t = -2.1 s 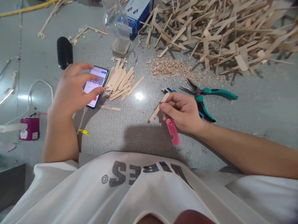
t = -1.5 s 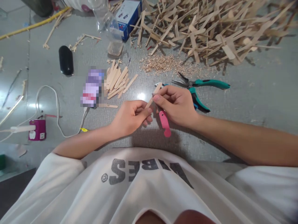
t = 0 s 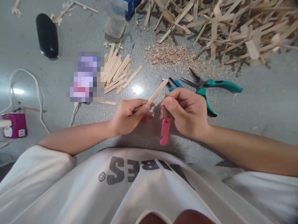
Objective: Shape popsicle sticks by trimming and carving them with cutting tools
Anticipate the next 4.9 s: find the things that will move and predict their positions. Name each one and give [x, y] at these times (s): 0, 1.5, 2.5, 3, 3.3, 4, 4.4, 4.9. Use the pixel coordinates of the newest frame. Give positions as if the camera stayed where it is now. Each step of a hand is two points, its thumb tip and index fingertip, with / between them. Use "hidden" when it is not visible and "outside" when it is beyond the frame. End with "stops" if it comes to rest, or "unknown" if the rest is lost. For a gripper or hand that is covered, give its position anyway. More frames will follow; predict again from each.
plain popsicle stick: [154, 96] [156, 103] [143, 135] [134, 84] [137, 85] [140, 88] [139, 91] [138, 91]
notched popsicle stick: [106, 102] [106, 102] [106, 109] [150, 100] [150, 95] [146, 98] stops
pink folding knife: [165, 126] [162, 120] [148, 99] stops
left hand: [154, 105]/[155, 111] [149, 116]/[145, 119] [138, 152]/[137, 143] [135, 96]/[129, 104] [137, 97]/[131, 103] [142, 96]/[135, 105] stops
right hand: [164, 97]/[166, 108] [146, 106]/[157, 109] [118, 102]/[121, 105] [150, 102]/[165, 116] [152, 101]/[166, 116] [150, 107]/[169, 117] [149, 105]/[168, 116] [148, 107]/[165, 117]

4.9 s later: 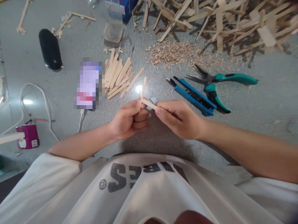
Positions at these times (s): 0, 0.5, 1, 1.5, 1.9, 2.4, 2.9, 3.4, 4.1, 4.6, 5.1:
plain popsicle stick: [142, 95] [120, 81] [127, 80] [130, 83] [130, 84] [134, 85] [138, 85] [149, 89] [163, 101] [153, 90] [155, 94]
notched popsicle stick: [151, 105] [146, 106] [149, 124] stops
pink folding knife: [153, 101] [153, 101] [164, 118] [162, 117] [160, 107] [157, 121] stops
blue utility knife: [192, 96] [192, 96] [192, 96] [192, 96] [192, 96] [181, 87] [185, 97] [170, 116] [183, 101] [166, 118] [170, 120]
left hand: [148, 101]/[141, 111] [129, 87]/[123, 96] [132, 93]/[127, 97] [134, 96]/[129, 100] [133, 98]/[131, 101] [136, 98]/[132, 102] [139, 96]/[134, 101] [143, 93]/[138, 102] [158, 107]/[153, 121] [152, 98]/[143, 106] [155, 100]/[146, 108]
right hand: [154, 110]/[173, 119] [146, 114]/[158, 113] [169, 113]/[169, 109] [165, 116]/[160, 111] [167, 109]/[163, 106] [179, 92]/[182, 84] [174, 93]/[178, 89] [153, 102]/[165, 112] [152, 95]/[171, 100] [149, 106]/[157, 113] [156, 104]/[157, 111]

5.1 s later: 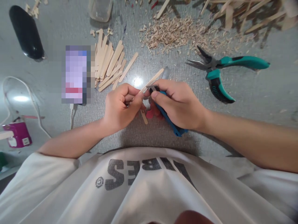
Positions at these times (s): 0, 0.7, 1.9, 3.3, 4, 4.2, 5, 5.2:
plain popsicle stick: [150, 83] [149, 89] [151, 88] [153, 81] [153, 88] [155, 89] [155, 85] [154, 84]
blue utility knife: [167, 112] [175, 121] [178, 122] [171, 116] [172, 124] [173, 125] [170, 123] [169, 123]
left hand: [150, 90]/[140, 100] [149, 96]/[141, 106] [156, 98]/[141, 106] [153, 91]/[141, 100] [152, 96]/[144, 105] [152, 96]/[145, 105] [154, 91]/[143, 102] [149, 91]/[141, 100]
right hand: [152, 96]/[152, 104] [150, 101]/[148, 107] [143, 101]/[151, 108] [146, 97]/[151, 103] [148, 102]/[152, 108] [148, 104]/[153, 110] [145, 99]/[151, 106] [146, 100]/[153, 107]

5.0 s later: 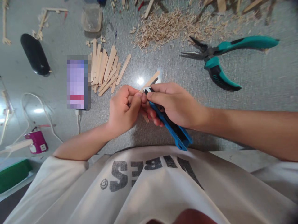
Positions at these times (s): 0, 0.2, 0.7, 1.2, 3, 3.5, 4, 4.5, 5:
plain popsicle stick: [148, 84] [147, 83] [140, 77] [135, 77] [134, 77] [140, 83] [154, 97] [157, 106] [146, 83]
blue utility knife: [169, 119] [167, 119] [165, 87] [165, 75] [174, 78] stops
teal-handled pliers: [218, 54] [218, 54] [218, 54] [218, 54] [221, 14] [200, 43] [187, 87] [184, 94] [193, 82]
left hand: [146, 89]/[140, 101] [142, 90]/[138, 100] [135, 84]/[130, 95] [130, 84]/[128, 94] [131, 85]/[129, 95] [133, 91]/[134, 96] [143, 96]/[141, 103] [145, 101]/[145, 106] [141, 89]/[136, 97]
right hand: [142, 98]/[148, 105] [143, 99]/[149, 105] [150, 90]/[157, 97] [155, 78]/[155, 66] [194, 36]/[211, 23] [187, 63]/[187, 51] [189, 89]/[178, 83] [192, 96]/[175, 90] [202, 89]/[187, 80]

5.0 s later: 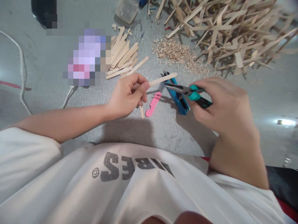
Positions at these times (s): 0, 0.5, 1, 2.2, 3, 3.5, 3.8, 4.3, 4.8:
plain popsicle stick: [161, 80] [161, 80] [157, 83] [154, 82] [150, 78] [158, 73] [156, 74] [146, 64] [154, 68]
pink folding knife: [156, 100] [156, 100] [156, 100] [156, 100] [156, 100] [156, 100] [156, 100] [156, 102] [186, 97]
teal-handled pliers: [192, 93] [183, 96] [179, 99] [173, 96] [204, 86] [202, 84] [200, 83] [208, 80] [208, 80]
left hand: [155, 84]/[146, 90] [158, 86]/[146, 92] [155, 92]/[146, 96] [146, 85]/[142, 90] [141, 78]/[139, 85] [154, 76]/[141, 86] [150, 73]/[141, 86] [141, 65]/[136, 80] [146, 71]/[140, 84]
right hand: [192, 102]/[186, 92] [185, 104]/[180, 91] [181, 106]/[176, 87] [178, 100]/[173, 93] [195, 92]/[202, 85] [190, 88]/[202, 80] [188, 89]/[193, 82] [159, 98]/[158, 102] [171, 99]/[181, 97]

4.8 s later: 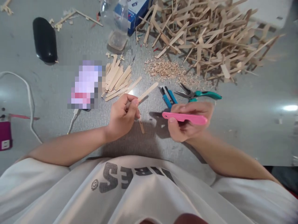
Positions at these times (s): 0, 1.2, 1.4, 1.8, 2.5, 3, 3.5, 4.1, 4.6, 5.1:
plain popsicle stick: [147, 93] [152, 99] [152, 98] [152, 98] [152, 98] [153, 95] [153, 94] [158, 100] stops
pink folding knife: [179, 117] [178, 125] [176, 122] [175, 121] [179, 120] [182, 113] [180, 116] [176, 118] [172, 120] [168, 120]
left hand: [140, 97]/[136, 106] [145, 103]/[139, 108] [147, 103]/[139, 108] [145, 103]/[139, 107] [147, 104]/[144, 115] [149, 100]/[143, 115] [150, 101]/[144, 114] [153, 104]/[146, 118] [151, 105]/[144, 118] [153, 107]/[143, 120]
right hand: [166, 119]/[174, 118] [160, 119]/[161, 115] [160, 118]/[158, 113] [159, 118]/[156, 112] [162, 117]/[157, 111] [166, 111]/[163, 107] [164, 114]/[161, 107] [160, 115]/[156, 110] [157, 117]/[153, 111] [154, 115]/[149, 113]

